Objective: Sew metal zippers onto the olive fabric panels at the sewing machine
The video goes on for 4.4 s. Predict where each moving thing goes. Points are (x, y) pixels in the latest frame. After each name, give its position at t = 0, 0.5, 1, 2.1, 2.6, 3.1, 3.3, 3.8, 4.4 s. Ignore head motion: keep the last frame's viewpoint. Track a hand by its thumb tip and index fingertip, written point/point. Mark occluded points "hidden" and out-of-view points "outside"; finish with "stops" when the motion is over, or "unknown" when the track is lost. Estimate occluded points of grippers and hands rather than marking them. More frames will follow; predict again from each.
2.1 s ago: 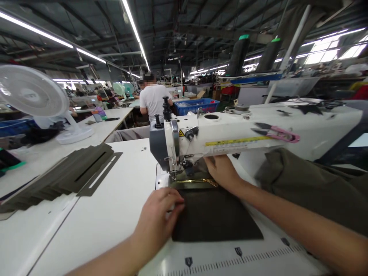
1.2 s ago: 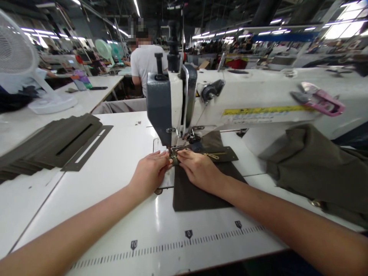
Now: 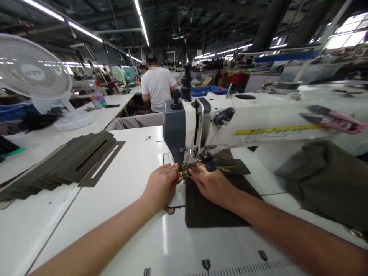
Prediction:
olive fabric panel with gold zipper and slotted facing: (217, 190) (219, 193) (237, 205) hidden hidden hidden hidden hidden hidden
olive fabric panel with gold zipper: hidden hidden hidden hidden (343, 185) (305, 245) outside outside outside
olive slotted facing strip: (103, 163) (103, 163) (103, 163) (103, 163) (145, 186) (140, 197) (137, 204) stops
left hand: (180, 177)/(183, 178) (181, 180)/(185, 183) (184, 195)/(185, 177) outside (149, 243)/(150, 212) unknown
right hand: (193, 176)/(188, 177) (194, 177)/(188, 178) (199, 204)/(213, 172) outside/(171, 258) (352, 217)/(343, 198) outside outside outside outside

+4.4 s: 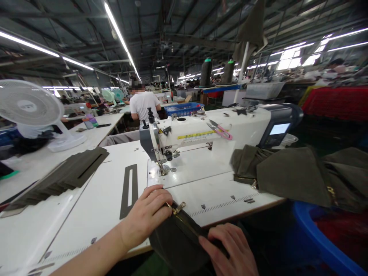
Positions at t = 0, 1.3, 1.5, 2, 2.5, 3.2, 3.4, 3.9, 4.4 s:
olive fabric panel with gold zipper: (179, 244) (187, 216) (186, 216) (181, 208) (215, 198) (191, 199) (191, 198) (188, 195) (187, 197)
left hand: (169, 211)/(170, 217) (162, 192)/(170, 197) (168, 196)/(172, 203) (163, 186)/(165, 193) (170, 179)/(171, 185) (173, 223)/(170, 180) (175, 225)/(169, 181) (176, 228)/(169, 180) (165, 272)/(173, 240)
right hand: (213, 241)/(202, 240) (206, 193)/(210, 192) (202, 187)/(202, 180) (202, 197)/(207, 200) (215, 155)/(213, 155) (191, 166)/(191, 164) (193, 170)/(193, 164) (174, 191)/(168, 179) (174, 195)/(166, 187)

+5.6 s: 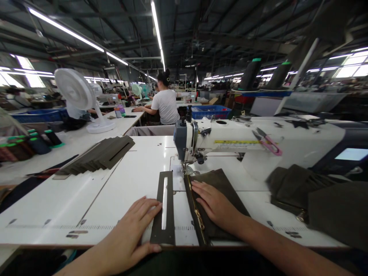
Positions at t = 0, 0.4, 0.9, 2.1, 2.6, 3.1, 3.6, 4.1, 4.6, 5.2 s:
olive fabric panel with gold zipper: (214, 203) (212, 203) (218, 214) (214, 204) (214, 208) (213, 207) (209, 194) (208, 194) (210, 192) (210, 189)
olive slotted facing strip: (164, 205) (165, 197) (173, 207) (189, 203) (191, 209) (192, 207) (190, 196) (191, 195) (190, 193) (187, 188)
left hand: (156, 244)/(166, 210) (157, 193)/(168, 185) (168, 194)/(175, 185) (183, 194)/(191, 186) (185, 192)/(191, 188) (185, 193)/(191, 188) (184, 182)/(190, 179) (183, 182)/(190, 179) (185, 180)/(190, 178) (181, 178)/(189, 176)
right hand: (200, 198)/(190, 189) (197, 197)/(188, 185) (198, 201)/(191, 185) (193, 191)/(187, 177) (196, 200)/(191, 183) (198, 200)/(188, 184) (197, 189)/(188, 177) (197, 189)/(189, 175) (194, 187)/(187, 173) (193, 212)/(187, 212)

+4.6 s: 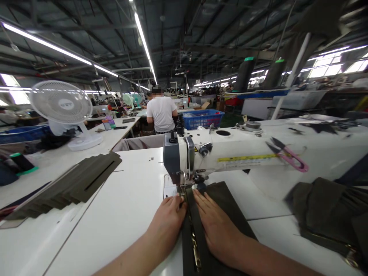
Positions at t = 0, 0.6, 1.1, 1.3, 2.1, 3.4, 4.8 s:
olive fabric panel with gold zipper: (219, 228) (219, 228) (223, 232) (222, 225) (212, 200) (208, 197) (210, 195)
olive slotted facing strip: (193, 230) (187, 228) (193, 229) (192, 222) (189, 200) (187, 198) (187, 192)
left hand: (184, 213)/(190, 209) (178, 210)/(189, 205) (187, 238)/(192, 229) (188, 231)/(192, 226) (180, 205)/(184, 204) (190, 229)/(195, 229) (189, 224)/(191, 225)
right hand: (197, 221)/(186, 200) outside/(190, 274) outside/(189, 273) outside/(190, 267) (191, 226)/(186, 226) (194, 194)/(191, 197) (196, 189)/(195, 190)

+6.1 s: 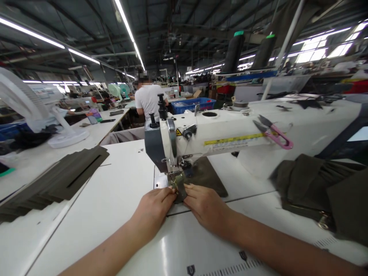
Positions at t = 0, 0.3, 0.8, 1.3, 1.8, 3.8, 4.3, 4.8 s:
olive fabric panel with gold zipper: (200, 179) (197, 176) (197, 175) (194, 174) (193, 173) (203, 204) (202, 197) (208, 200)
olive slotted facing strip: (179, 184) (177, 182) (177, 183) (176, 181) (175, 180) (201, 183) (198, 180) (200, 179)
left hand: (173, 202)/(179, 198) (172, 196)/(177, 193) (169, 196)/(173, 197) (167, 190)/(170, 191) (167, 188)/(170, 189) (233, 244)/(241, 222) (236, 228)/(245, 212) (177, 203)/(182, 202)
right hand: (184, 201)/(177, 204) (183, 198)/(177, 199) (186, 197)/(181, 201) (185, 188)/(180, 194) (185, 188)/(181, 194) unknown

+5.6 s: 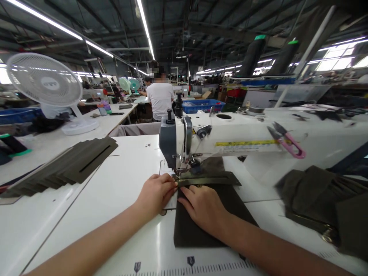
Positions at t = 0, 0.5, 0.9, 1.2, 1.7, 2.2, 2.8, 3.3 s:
olive fabric panel with gold zipper: (208, 201) (210, 198) (208, 196) (207, 195) (207, 195) (198, 213) (189, 233) (195, 229)
olive slotted facing strip: (207, 179) (208, 176) (208, 173) (207, 172) (206, 171) (195, 199) (202, 208) (210, 203)
left hand: (176, 185)/(179, 186) (176, 187)/(179, 185) (177, 181)/(176, 185) (177, 181)/(176, 185) (176, 181)/(175, 184) (171, 204)/(178, 206) (185, 211)/(191, 207) (180, 193)/(188, 192)
right hand: (182, 196)/(182, 192) (185, 192)/(182, 178) (186, 186)/(181, 178) (186, 179)/(181, 180) (185, 179)/(181, 182) (216, 213)/(211, 214) (201, 220)/(199, 223) (230, 227)/(211, 224)

